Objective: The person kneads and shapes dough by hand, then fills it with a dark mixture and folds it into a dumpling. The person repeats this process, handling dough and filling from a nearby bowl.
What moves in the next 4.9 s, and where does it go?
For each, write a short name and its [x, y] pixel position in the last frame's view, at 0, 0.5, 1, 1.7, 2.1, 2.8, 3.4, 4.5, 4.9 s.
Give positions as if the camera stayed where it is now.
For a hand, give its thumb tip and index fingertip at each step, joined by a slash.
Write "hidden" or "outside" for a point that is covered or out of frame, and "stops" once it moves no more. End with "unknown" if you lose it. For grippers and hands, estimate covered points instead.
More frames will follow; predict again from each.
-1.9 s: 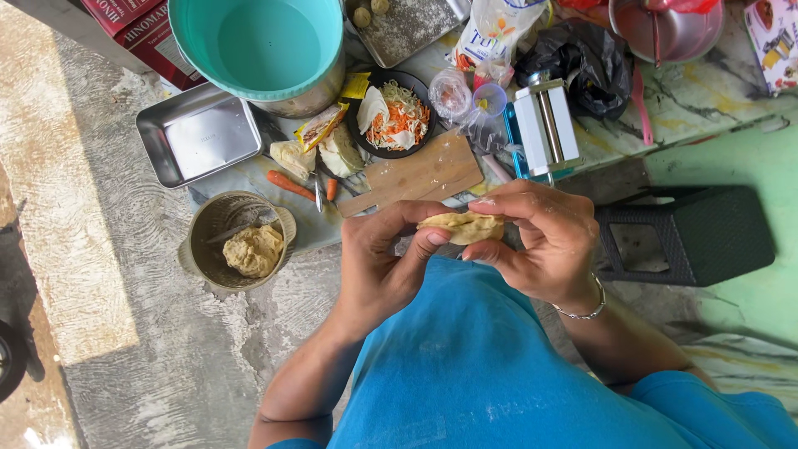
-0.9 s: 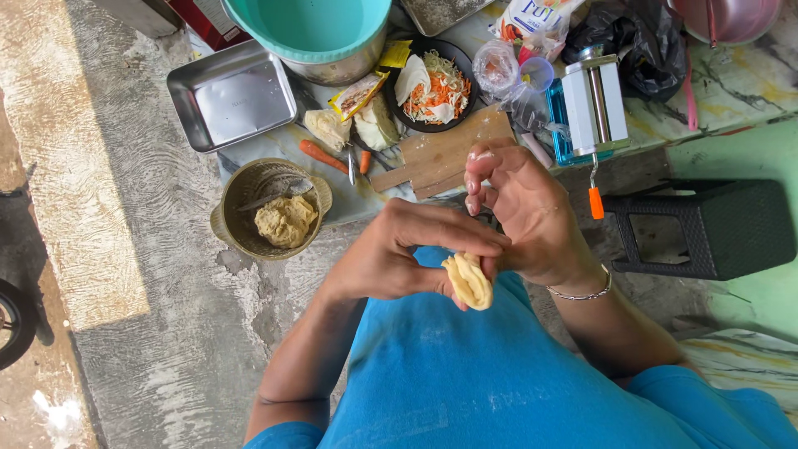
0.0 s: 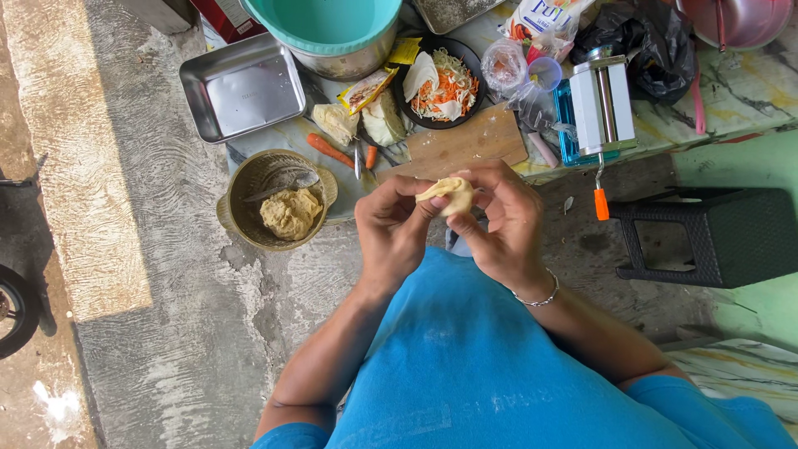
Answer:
small piece of pale yellow dough: [449, 195] [427, 218] [428, 217] [419, 220] hidden hidden hidden [661, 66] [697, 28]
left hand: [445, 194]/[442, 187] [371, 180]/[448, 142] [404, 166]/[439, 150] [376, 168]/[430, 161] [388, 197]/[453, 160] [366, 202]/[463, 148] [439, 183]/[510, 150] [637, 77]/outside [715, 174]/outside
right hand: [457, 212]/[461, 173] [433, 211]/[437, 194] [423, 256]/[425, 193] [417, 256]/[418, 204] [421, 233]/[412, 129] [396, 340]/[355, 238] [505, 226]/[493, 129] [728, 123]/outside [696, 155]/outside

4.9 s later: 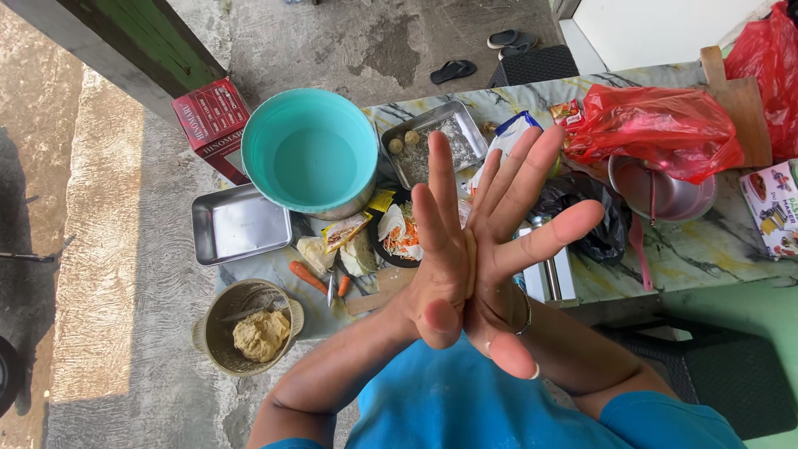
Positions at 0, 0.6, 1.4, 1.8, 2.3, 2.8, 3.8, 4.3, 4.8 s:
small piece of pale yellow dough: [470, 262] [462, 244] [457, 247] [448, 265] [415, 238] [415, 222] [419, 223] [413, 233] [424, 232]
left hand: [478, 370]/[495, 208] [436, 312]/[470, 167] [459, 276]/[468, 204] [437, 273]/[440, 259] [413, 243]/[402, 219] [413, 235]/[403, 214] [418, 221]/[422, 211] [416, 227]/[410, 226] [418, 225]/[419, 235]
right hand: [508, 341]/[464, 197] [486, 324]/[444, 157] [450, 253]/[467, 229] [445, 269]/[445, 258] [428, 234]/[431, 225] [412, 212]/[419, 211] [413, 220]/[417, 205] [420, 239]/[419, 219] [429, 224]/[431, 212]

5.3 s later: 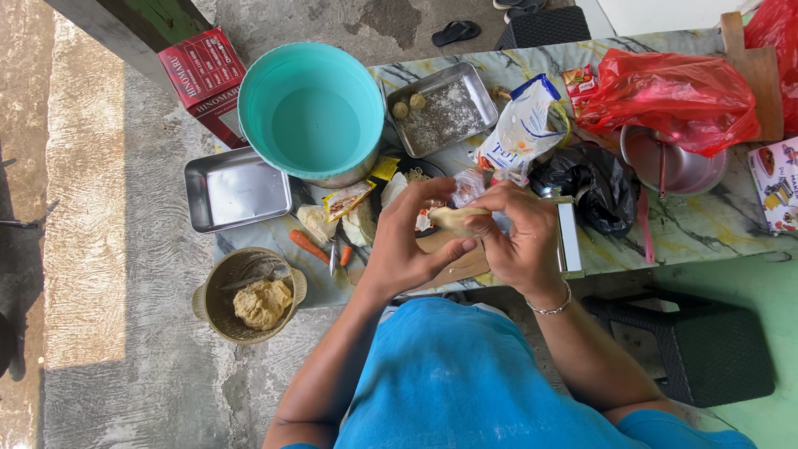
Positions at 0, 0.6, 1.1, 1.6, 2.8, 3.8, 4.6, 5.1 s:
small piece of pale yellow dough: [458, 220] [461, 226] [459, 222] [456, 230] [443, 236] [461, 226] stops
left hand: [472, 234]/[446, 196] [471, 235]/[461, 209] [467, 244]/[453, 188] [461, 228]/[460, 208] [453, 231]/[450, 223] [460, 225]/[455, 216] [454, 229]/[451, 216] [463, 239]/[460, 230]
right hand: [463, 219]/[476, 209] [469, 221]/[476, 216] [466, 232]/[477, 224] [467, 231]/[468, 220] [451, 246]/[459, 216] [456, 237]/[466, 221] [460, 223]/[469, 222] [468, 218]/[470, 217]

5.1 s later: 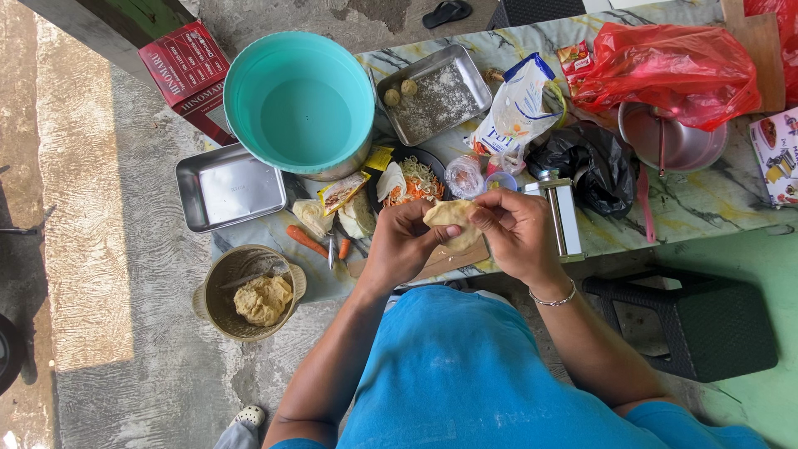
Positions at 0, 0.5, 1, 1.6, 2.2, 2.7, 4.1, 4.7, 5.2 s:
small piece of pale yellow dough: [453, 221] [446, 228] [449, 241] [455, 240] [476, 250] [495, 260] [541, 270] [545, 282] [540, 282]
left hand: [460, 231]/[457, 221] [454, 233]/[451, 226] [457, 257]/[450, 227] [461, 253]/[454, 235] [473, 271]/[472, 244] [497, 277]/[502, 251] [538, 274]/[540, 260] [538, 299]/[552, 267] [537, 276]/[537, 274]
right hand: [464, 209]/[466, 208] [456, 244]/[462, 202] [452, 259]/[444, 221] [458, 249]/[461, 245] [485, 241]/[491, 243] [502, 255]/[509, 249] [545, 273]/[551, 267] [553, 282]/[555, 275] [558, 275]/[553, 270]

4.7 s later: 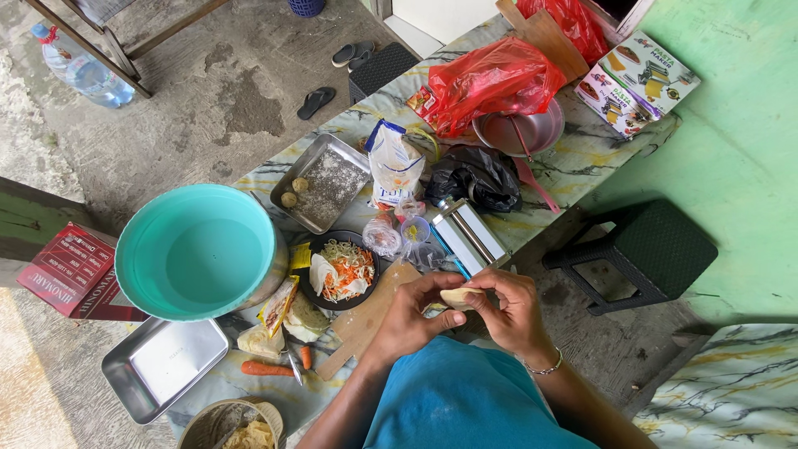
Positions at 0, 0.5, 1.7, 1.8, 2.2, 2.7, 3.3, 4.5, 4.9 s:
small piece of pale yellow dough: [460, 298] [455, 301] [455, 254] [455, 250] [455, 266] [464, 250] [463, 238] [445, 269] [449, 253]
left hand: [462, 316]/[460, 281] [452, 296]/[454, 294] [461, 252]/[460, 243] [462, 252]/[461, 246] [459, 255]/[457, 258] [460, 267]/[468, 233] [445, 251]/[460, 224] [443, 251]/[445, 253] [449, 268]/[426, 205]
right hand: [465, 295]/[466, 287] [461, 289]/[458, 285] [467, 268]/[466, 226] [465, 244]/[469, 233] [478, 269]/[473, 242] [489, 238]/[485, 229] [476, 236]/[473, 219] [456, 255]/[451, 223] [457, 252]/[461, 241]

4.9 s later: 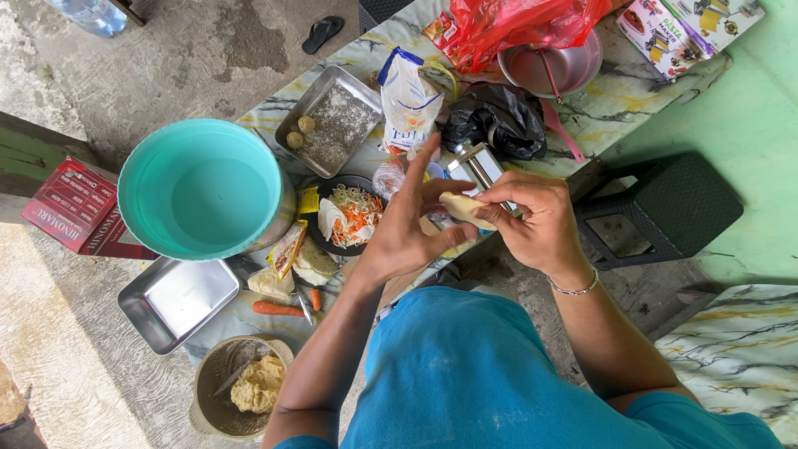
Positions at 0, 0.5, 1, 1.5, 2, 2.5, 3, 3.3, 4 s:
small piece of pale yellow dough: [468, 210] [473, 206] [462, 233] [464, 236] [469, 244] [471, 241] [471, 235] [462, 248] [430, 233]
left hand: [468, 227]/[446, 156] [463, 217]/[458, 159] [469, 255]/[471, 217] [468, 274]/[475, 222] [462, 241]/[471, 242] [472, 258]/[470, 231] [460, 245]/[462, 231] [463, 262]/[465, 233] [426, 255]/[434, 229]
right hand: [476, 209]/[480, 198] [480, 211]/[469, 183] [472, 237]/[474, 229] [473, 243]/[467, 233] [471, 246]/[476, 220] [477, 240]/[483, 209] [479, 240]/[486, 239] [465, 248]/[472, 244] [440, 229]/[453, 224]

